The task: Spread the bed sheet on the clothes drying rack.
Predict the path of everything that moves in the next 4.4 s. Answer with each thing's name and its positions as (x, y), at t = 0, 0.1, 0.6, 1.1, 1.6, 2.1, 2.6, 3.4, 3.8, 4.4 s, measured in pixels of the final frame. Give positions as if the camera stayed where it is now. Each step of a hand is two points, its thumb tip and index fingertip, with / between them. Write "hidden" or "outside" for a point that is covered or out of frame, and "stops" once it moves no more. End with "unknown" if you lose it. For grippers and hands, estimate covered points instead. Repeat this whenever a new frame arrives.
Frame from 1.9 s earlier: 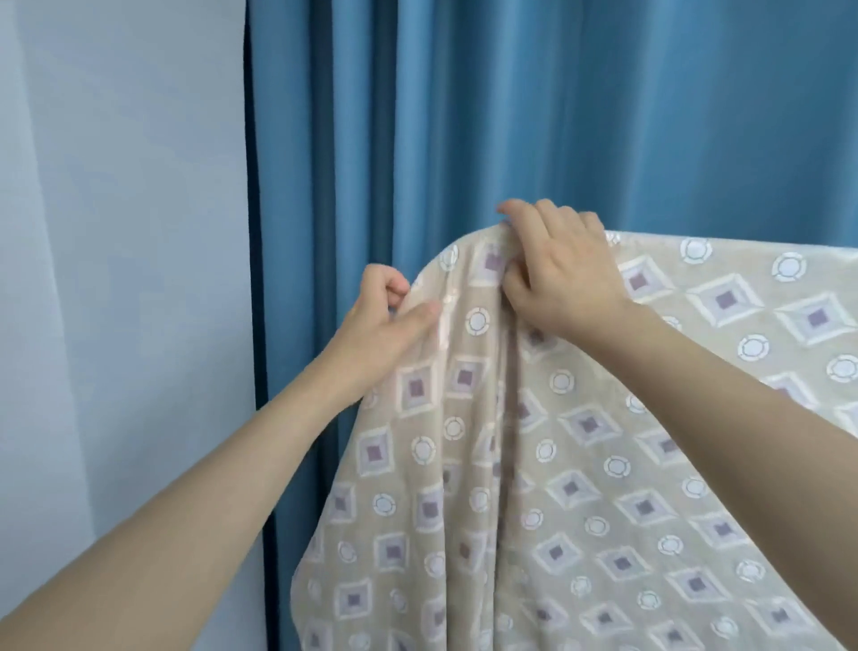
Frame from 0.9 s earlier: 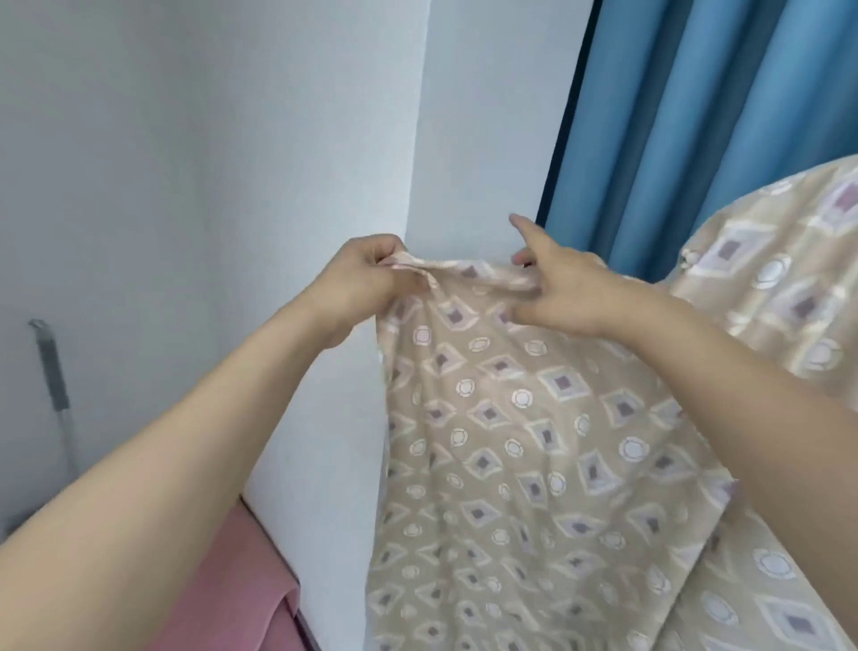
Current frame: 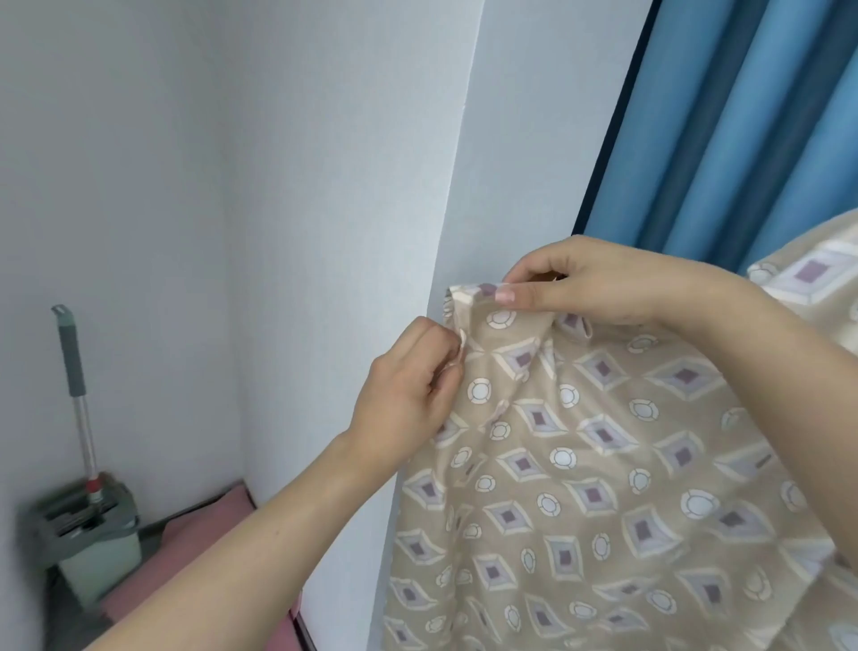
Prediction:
beige patterned bed sheet: (623, 477) (624, 478) (623, 478) (620, 467) (584, 445) (582, 480) outside outside outside outside
left hand: (442, 353)/(450, 359) (445, 356)/(457, 350) (470, 356)/(463, 385) (438, 330)/(424, 353) (391, 269)/(393, 289) (329, 337)/(342, 338) (416, 457)/(390, 427) outside outside (818, 380)/(764, 379)
right hand: (487, 300)/(498, 313) (485, 296)/(500, 310) (485, 240)/(475, 254) (496, 213)/(485, 214) (628, 198)/(597, 188) (546, 249)/(532, 239) (590, 444)/(567, 379) outside outside outside

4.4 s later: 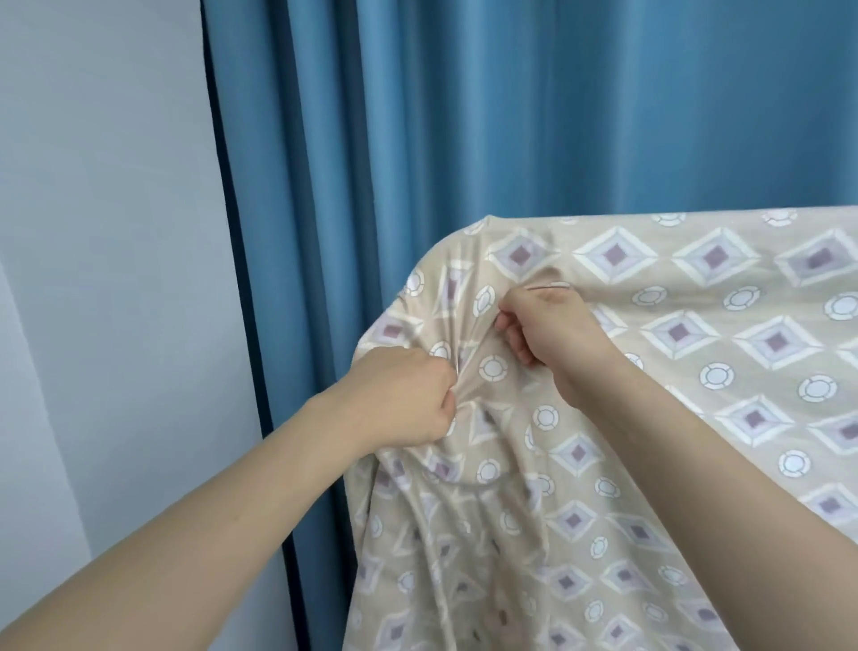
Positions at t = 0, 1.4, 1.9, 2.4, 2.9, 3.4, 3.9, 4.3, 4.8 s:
beige patterned bed sheet: (583, 443) (499, 466) (532, 461) (533, 466) (426, 484) (315, 510) (311, 503) (334, 505) (390, 585)
left hand: (447, 381)/(422, 398) (233, 314)/(234, 320) (363, 344)/(359, 371) (407, 443)/(393, 436) (259, 452)/(240, 450) (28, 467)/outside outside outside (170, 649)/(169, 625)
right hand: (506, 305)/(502, 328) (452, 268)/(493, 240) (448, 266)/(491, 244) (450, 259)/(469, 236) (286, 351)/(302, 352) (194, 382)/(224, 365) (269, 345)/(274, 361) (159, 376)/(145, 288) (130, 406)/(131, 423)

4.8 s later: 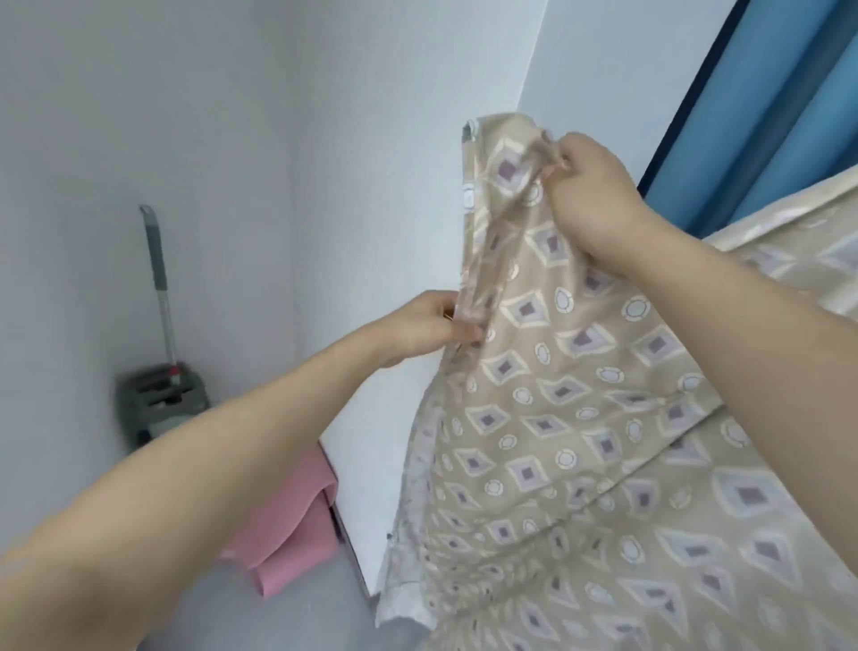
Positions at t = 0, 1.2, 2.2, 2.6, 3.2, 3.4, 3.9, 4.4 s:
beige patterned bed sheet: (630, 436) (765, 460) outside outside outside outside outside outside
left hand: (478, 336)/(482, 326) (514, 261)/(499, 227) outside outside outside outside (762, 290)/(832, 295) (660, 176)/(652, 188)
right hand: (556, 152)/(548, 168) (732, 194)/(720, 167) outside outside outside outside outside (798, 162)/(823, 171)

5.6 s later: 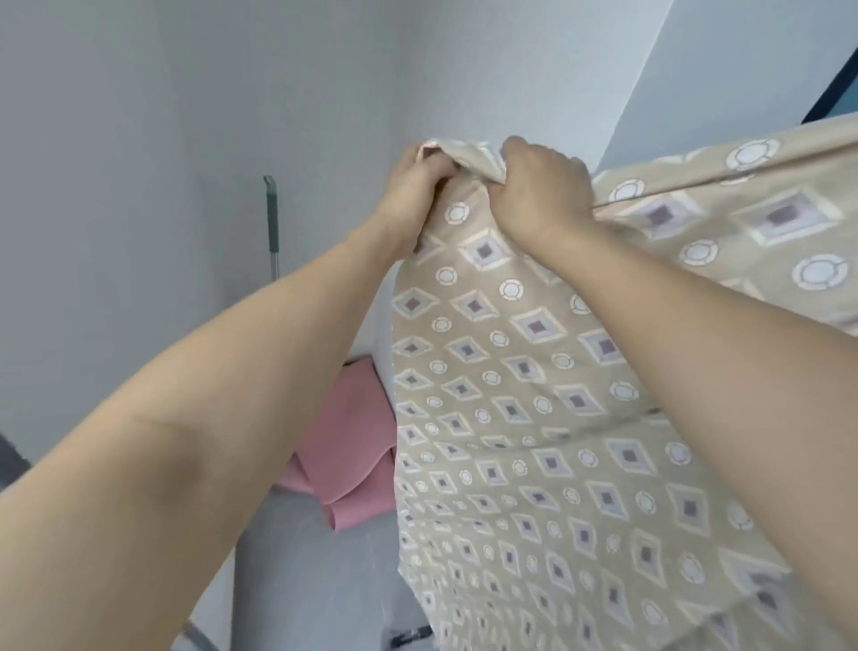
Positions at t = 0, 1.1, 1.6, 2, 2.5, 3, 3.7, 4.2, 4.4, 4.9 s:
beige patterned bed sheet: (610, 409) (642, 512) (650, 511) (678, 494) outside outside outside outside outside outside
left hand: (461, 176)/(455, 172) (457, 459)/(443, 464) (485, 404)/(482, 416) (460, 407)/(443, 397) (541, 319)/(551, 318) outside outside outside outside outside
right hand: (501, 170)/(508, 158) (600, 327)/(593, 316) (604, 317)/(596, 300) (560, 312)/(556, 286) (734, 249)/(748, 236) outside unknown

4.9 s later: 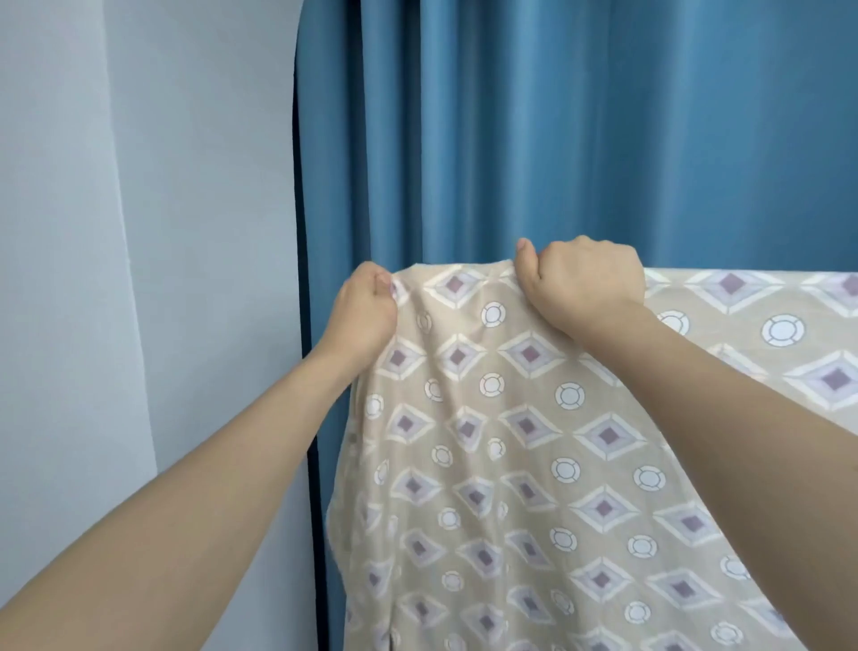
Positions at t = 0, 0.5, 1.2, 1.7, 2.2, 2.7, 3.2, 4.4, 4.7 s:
beige patterned bed sheet: (583, 463) (539, 475) (618, 472) (711, 468) (778, 467) (819, 469) outside outside outside
left hand: (380, 271)/(391, 289) (327, 303)/(325, 293) (476, 266)/(470, 301) (573, 241)/(545, 287) (628, 286)/(626, 275) (771, 290)/(757, 286) outside outside outside
right hand: (530, 237)/(564, 290) (528, 244)/(558, 293) (587, 243)/(631, 290) (715, 241)/(762, 289) outside outside outside outside outside

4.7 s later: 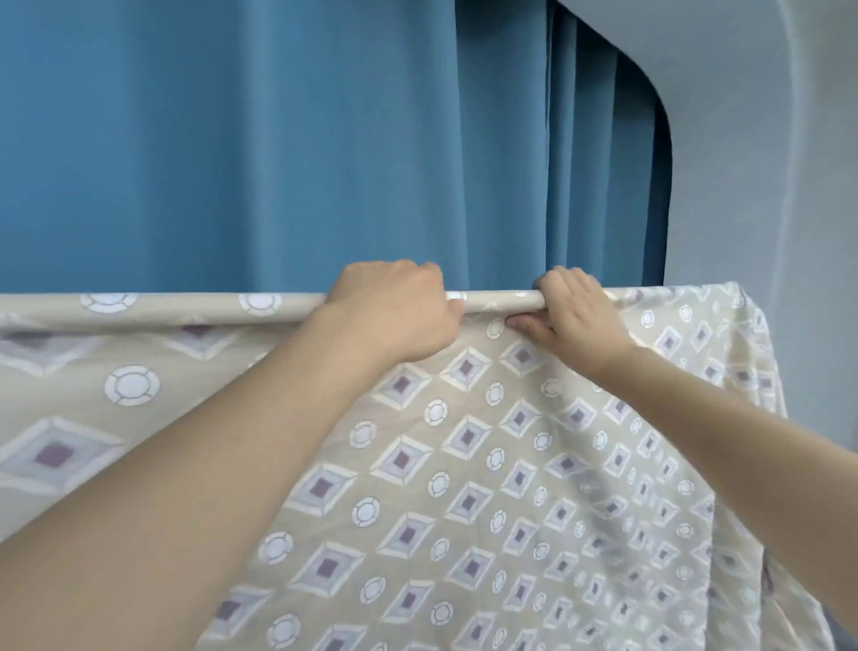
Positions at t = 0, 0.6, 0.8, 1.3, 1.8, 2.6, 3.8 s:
beige patterned bed sheet: (429, 477) (518, 443) (549, 434) (623, 412) (664, 402) (679, 400) (687, 450)
left hand: (456, 288)/(425, 294) (576, 287)/(550, 300) (587, 292)/(596, 301) (641, 297)/(653, 283) (730, 289)/(726, 294) (739, 298)/(738, 296) (769, 463)/(764, 462)
right hand: (507, 315)/(542, 301) (642, 264)/(661, 305) (668, 285)/(669, 305) (731, 321)/(744, 295) (764, 344)/(774, 338) (784, 397)/(756, 389) (839, 533)/(853, 548)

